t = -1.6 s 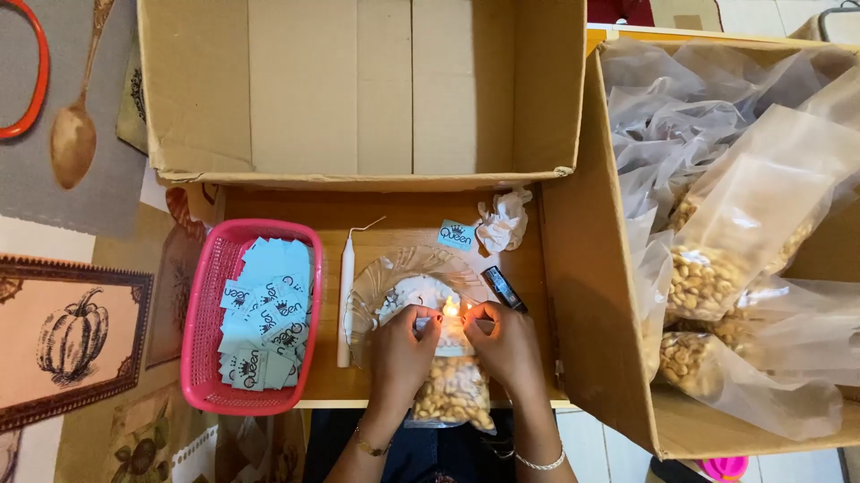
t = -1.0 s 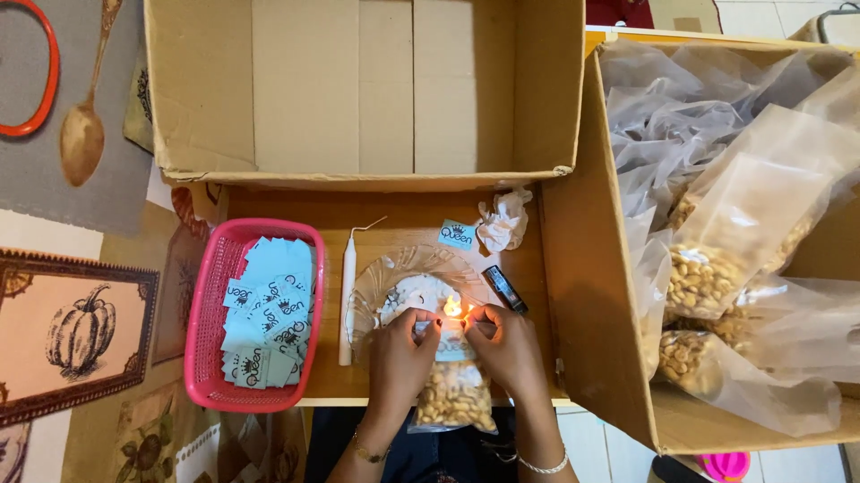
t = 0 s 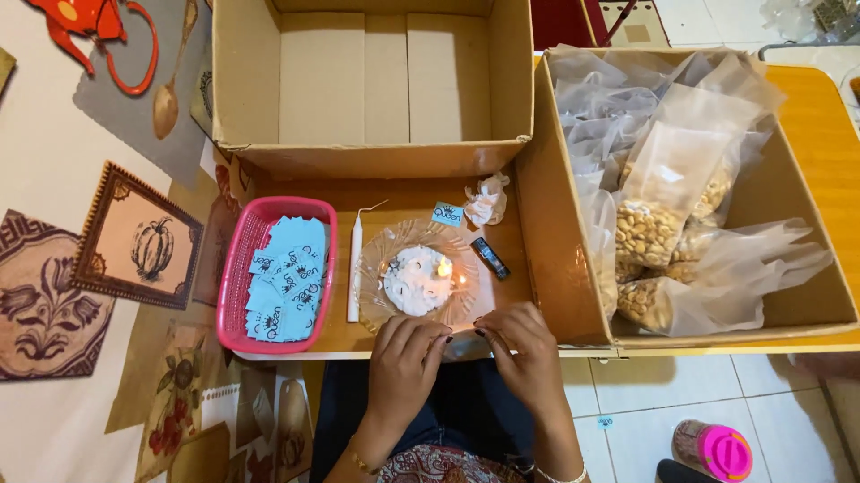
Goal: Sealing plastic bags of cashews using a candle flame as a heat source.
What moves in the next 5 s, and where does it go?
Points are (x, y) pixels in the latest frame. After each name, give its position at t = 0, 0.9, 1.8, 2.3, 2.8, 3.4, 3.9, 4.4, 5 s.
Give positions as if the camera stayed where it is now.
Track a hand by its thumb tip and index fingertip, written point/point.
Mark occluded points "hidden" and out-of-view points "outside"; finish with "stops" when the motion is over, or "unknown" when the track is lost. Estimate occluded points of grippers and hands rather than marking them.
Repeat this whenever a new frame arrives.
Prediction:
left hand: (444, 337)/(446, 328) (441, 341)/(443, 333) (442, 341)/(441, 335) (444, 342)/(444, 337) (441, 344)/(443, 339) (436, 342)/(440, 337) (438, 340)/(443, 337) (435, 338)/(442, 327) (422, 326)/(426, 324)
right hand: (479, 330)/(479, 324) (463, 337)/(465, 332) (455, 340)/(462, 331) (463, 343)/(469, 307) (449, 351)/(459, 312) (450, 356)/(472, 299) (457, 336)/(457, 334) (463, 331)/(455, 318) (480, 307)/(477, 308)

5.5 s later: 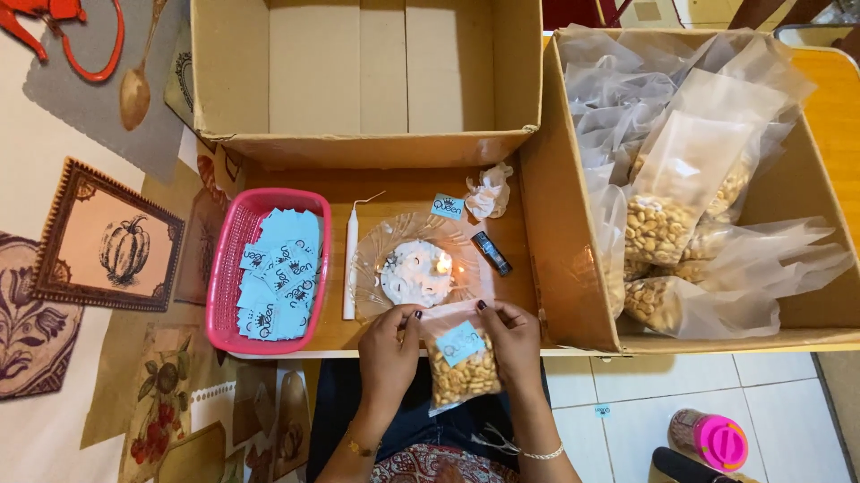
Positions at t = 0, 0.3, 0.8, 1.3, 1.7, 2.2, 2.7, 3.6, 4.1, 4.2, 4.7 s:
clear plastic bag of cashews: (461, 357) (464, 342) (469, 319) (462, 316) (468, 316) (457, 316) (456, 316) (471, 320) (482, 329) (485, 332) (472, 338)
left hand: (410, 319)/(422, 310) (419, 294)/(423, 283) (429, 274)/(424, 275) (419, 276)/(413, 273) (426, 273)/(419, 270) (413, 275)/(404, 272) (414, 274)/(404, 273) (424, 294)/(423, 286) (443, 333)/(450, 329) (447, 339)/(453, 334) (450, 345)/(456, 342)
right hand: (482, 307)/(478, 312) (488, 297)/(490, 299) (494, 278)/(495, 283) (486, 273)/(490, 281) (490, 274)/(496, 282) (481, 272)/(485, 282) (481, 272)/(483, 281) (498, 289)/(495, 287) (521, 312)/(511, 309) (525, 317)/(524, 301) (477, 340)/(477, 337)

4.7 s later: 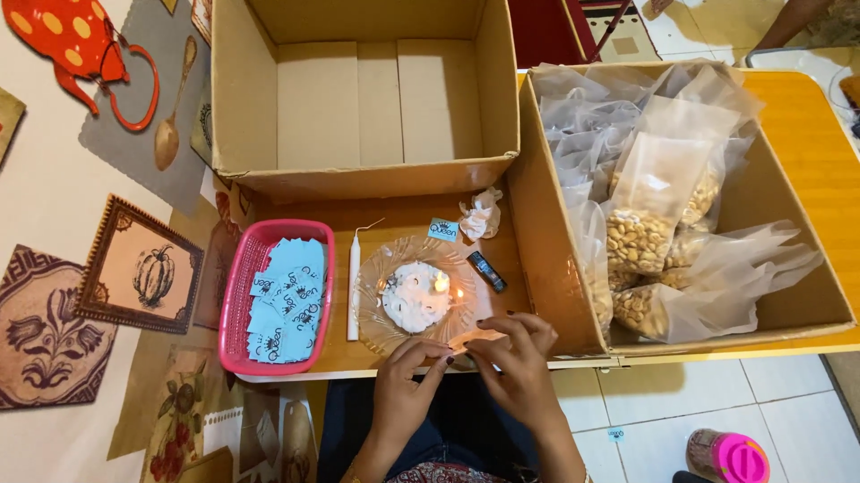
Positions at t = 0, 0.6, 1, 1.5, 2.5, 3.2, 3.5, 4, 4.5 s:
clear plastic bag of cashews: (466, 349) (465, 352) (461, 355) (476, 355) (448, 391) (283, 124) (286, 145) (283, 153) (279, 152)
clear plastic bag of cashews: (593, 275) (593, 275) (593, 275) (593, 275) (593, 275) (593, 275) (593, 275) (593, 275) (606, 292)
left hand: (446, 356)/(452, 354) (446, 356)/(452, 354) (445, 357)/(452, 356) (458, 362)/(460, 361) (433, 379)/(448, 352) (256, 101)/(273, 129) (268, 159)/(274, 167) (247, 153)/(259, 155) (253, 126)/(250, 147)
right hand: (470, 350)/(471, 346) (475, 356)/(475, 330) (461, 361)/(463, 338) (479, 353)/(474, 351) (464, 385)/(464, 361) (504, 389)/(498, 374) (499, 381)/(497, 367) (518, 380)/(515, 365) (630, 307)/(627, 283)

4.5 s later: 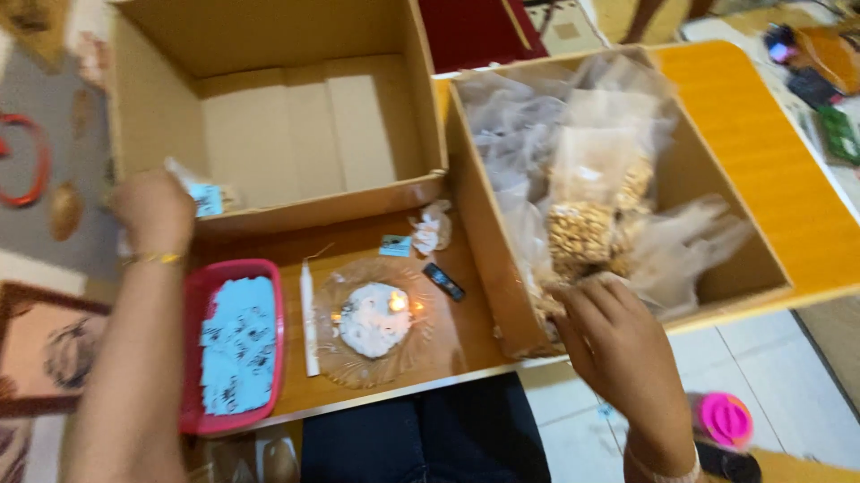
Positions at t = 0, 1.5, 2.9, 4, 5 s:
clear plastic bag of cashews: (551, 288) (322, 482) (307, 394) (304, 386) (371, 388)
light blue Queen paper label: hidden hidden hidden (456, 347) (457, 370)
left hand: (166, 174)/(167, 195) (297, 451)/(384, 448) (275, 466)/(277, 446) (239, 439)/(268, 396) (318, 430)/(317, 384)
right hand: (557, 312)/(551, 288) outside (275, 371)/(268, 357) (463, 364)/(461, 352) (463, 431)/(460, 355)

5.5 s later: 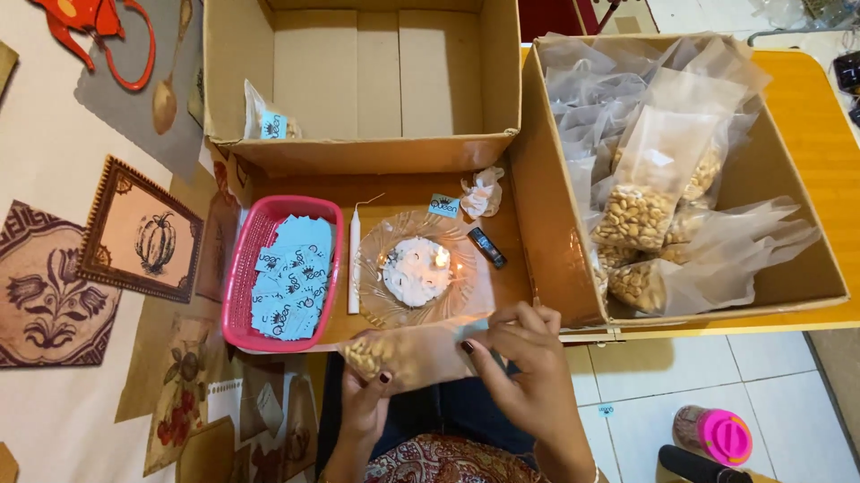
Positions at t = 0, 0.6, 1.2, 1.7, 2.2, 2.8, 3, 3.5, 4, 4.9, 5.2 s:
clear plastic bag of cashews: (414, 354) (446, 364) (442, 356) (434, 353) (435, 349) (433, 350) (431, 351) (431, 352) (431, 355) (514, 311) (529, 318)
light blue Queen paper label: (477, 335) (477, 354) (468, 355) (453, 347) (449, 350) (439, 353) (433, 353) (419, 357) (412, 370) hidden hidden
left hand: (389, 374)/(370, 336) (391, 376)/(418, 356) (408, 374)/(420, 344) (396, 363)/(414, 339) (403, 369)/(416, 336) (414, 362)/(422, 338) (397, 353)/(420, 334) (390, 350)/(411, 334) (403, 363)/(413, 348) (505, 327)/(538, 316) (508, 321)/(511, 322)
right hand: (467, 344)/(462, 347) (493, 360)/(471, 347) (478, 342)/(471, 337) (466, 343)/(468, 351) (462, 352)/(454, 346) (453, 346)/(448, 344) (447, 345)/(438, 341) (451, 339)/(442, 342) (483, 334)/(462, 341) (545, 356)/(518, 351) (570, 354)/(513, 334)

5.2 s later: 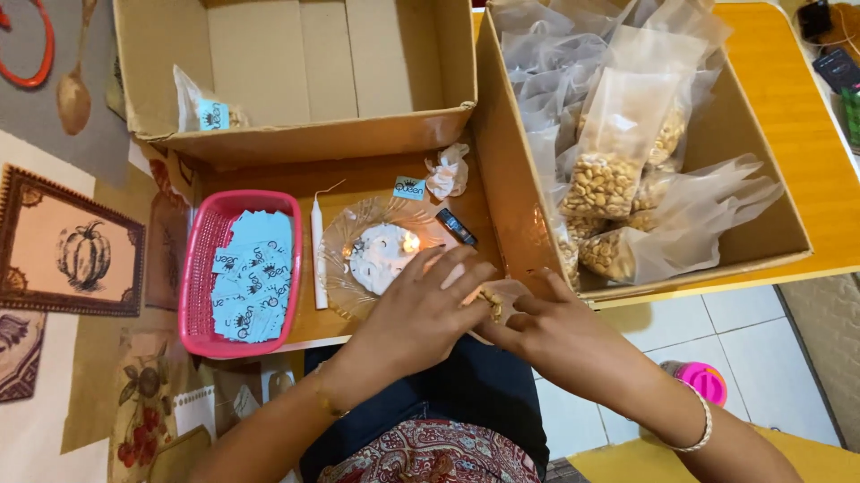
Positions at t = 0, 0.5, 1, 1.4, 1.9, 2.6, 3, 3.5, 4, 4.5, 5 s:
clear plastic bag of cashews: (494, 303) (493, 305) (489, 303) (484, 309) (460, 318) (454, 343) (443, 338) (460, 332) (450, 324) (441, 325) (433, 336)
left hand: (472, 309)/(475, 310) (468, 312)/(471, 312) (460, 317)/(468, 284) (444, 312)/(449, 308) (419, 315)/(418, 308) (421, 329)/(415, 325) (418, 327)/(411, 323) (420, 337)/(411, 332) (403, 319)/(399, 322) (401, 321)/(399, 321) (377, 328)/(373, 329)
right hand: (539, 335)/(480, 320) (527, 328)/(510, 316) (540, 318)/(506, 303) (516, 337)/(566, 288) (500, 316)/(497, 311) (547, 330)/(534, 307) (488, 333)/(489, 310) (501, 301)/(492, 305) (489, 272)/(472, 270) (472, 295)/(461, 292) (463, 309)/(455, 304)

